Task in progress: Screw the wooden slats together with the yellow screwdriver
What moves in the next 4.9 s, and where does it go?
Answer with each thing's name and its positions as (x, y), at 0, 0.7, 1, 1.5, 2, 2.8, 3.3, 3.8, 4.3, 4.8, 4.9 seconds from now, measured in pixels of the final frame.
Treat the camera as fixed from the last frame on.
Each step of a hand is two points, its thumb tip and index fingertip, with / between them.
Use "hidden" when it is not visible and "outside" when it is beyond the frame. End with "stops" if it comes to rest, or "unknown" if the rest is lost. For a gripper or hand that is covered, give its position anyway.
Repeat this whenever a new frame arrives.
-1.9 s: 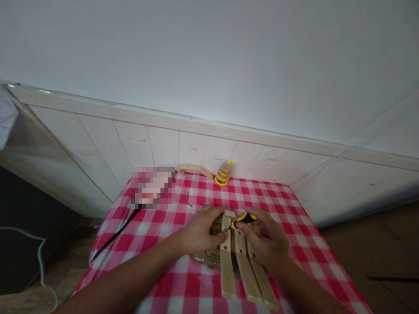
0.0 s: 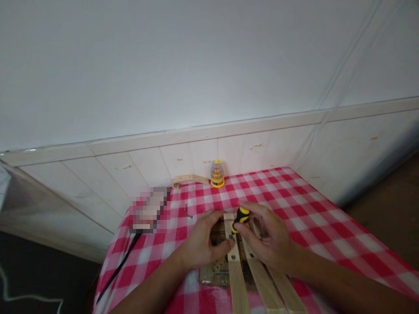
yellow and black screwdriver: (240, 219) (240, 219) (245, 224) (240, 241) (240, 243) (240, 240) (241, 234) (243, 222) (241, 242) stops
right hand: (240, 220)/(238, 203) (239, 220)/(238, 203) (243, 224)/(243, 207) (244, 242)/(235, 225) (243, 245)/(233, 227) (235, 242)/(235, 222) (237, 236)/(238, 218) (241, 222)/(241, 207) (241, 240)/(234, 224) (238, 239)/(234, 224) (236, 240)/(233, 223)

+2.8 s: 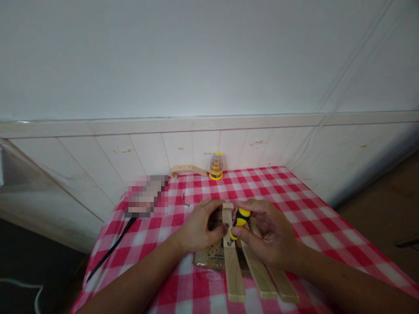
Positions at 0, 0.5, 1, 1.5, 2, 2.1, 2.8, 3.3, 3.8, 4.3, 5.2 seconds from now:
yellow and black screwdriver: (240, 223) (239, 219) (243, 208) (241, 224) (241, 221) (240, 222) (240, 223) (240, 208) (238, 208) (237, 208) (237, 221)
right hand: (234, 226)/(236, 206) (236, 221)/(238, 204) (240, 208)/(242, 193) (239, 224)/(235, 206) (237, 224)/(235, 207) (235, 225)/(234, 207) (235, 223)/(235, 203) (237, 210)/(237, 193) (238, 209)/(234, 191) (234, 208)/(234, 193) (237, 224)/(234, 201)

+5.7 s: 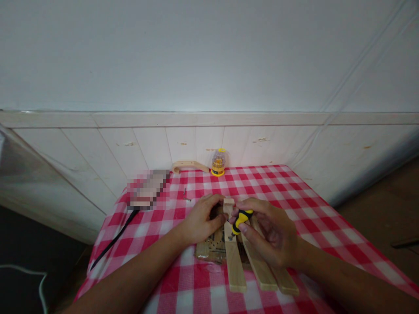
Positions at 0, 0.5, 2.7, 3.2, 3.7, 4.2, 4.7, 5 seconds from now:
yellow and black screwdriver: (240, 222) (242, 220) hidden (242, 203) (244, 206) (242, 219) (243, 212) (241, 224)
left hand: (226, 217)/(229, 205) (226, 216)/(228, 207) (226, 205)/(226, 212) (227, 205)/(230, 211) (226, 204)/(229, 210) (226, 204)/(228, 211) stops

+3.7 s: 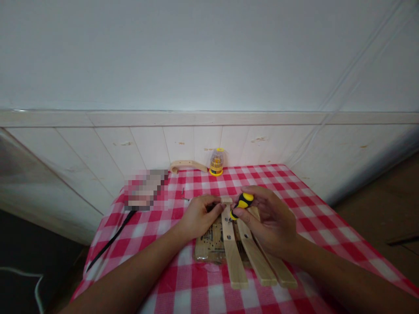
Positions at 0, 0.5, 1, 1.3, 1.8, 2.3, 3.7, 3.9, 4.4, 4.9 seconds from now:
yellow and black screwdriver: (242, 205) (240, 218) (240, 211) (239, 223) (242, 220) (243, 202) (238, 205) stops
right hand: (237, 208)/(240, 191) (236, 220)/(234, 202) (238, 212)/(236, 197) (238, 225)/(230, 213) (233, 223)/(234, 207) (236, 205)/(239, 191) (240, 205)/(231, 191) (239, 202)/(231, 188) (233, 202)/(232, 188) (239, 202)/(231, 190)

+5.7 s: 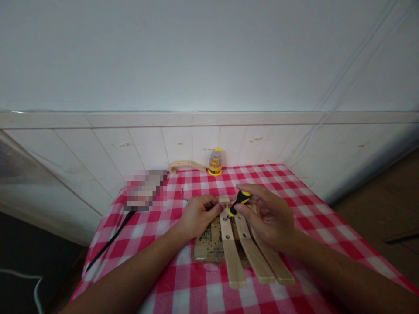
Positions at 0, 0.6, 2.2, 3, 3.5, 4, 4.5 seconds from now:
yellow and black screwdriver: (238, 202) (235, 221) (241, 202) (236, 202) (236, 201) (234, 207) (235, 220)
right hand: (238, 202)/(234, 188) (239, 220)/(226, 210) (234, 201)/(236, 191) (233, 201)/(227, 186) (229, 204)/(231, 189) (235, 209)/(227, 192) (238, 222)/(227, 204)

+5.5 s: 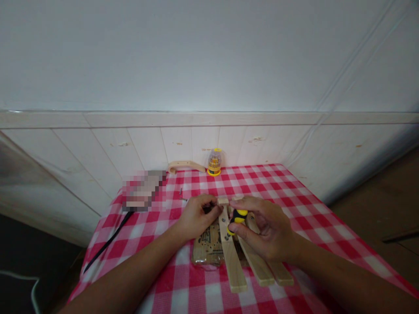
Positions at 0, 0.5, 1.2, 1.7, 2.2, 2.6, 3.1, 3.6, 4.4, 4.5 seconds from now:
yellow and black screwdriver: (237, 220) (242, 207) (234, 202) (236, 202) (237, 202) (243, 202) (238, 218) (239, 224) (235, 226) (235, 227)
right hand: (231, 223)/(230, 206) (235, 208)/(237, 193) (235, 201)/(229, 187) (229, 205)/(234, 192) (228, 205)/(236, 193) (235, 204)/(243, 193) (235, 220)/(229, 202) (227, 229)/(223, 216) (235, 224)/(221, 213) (234, 223)/(221, 214)

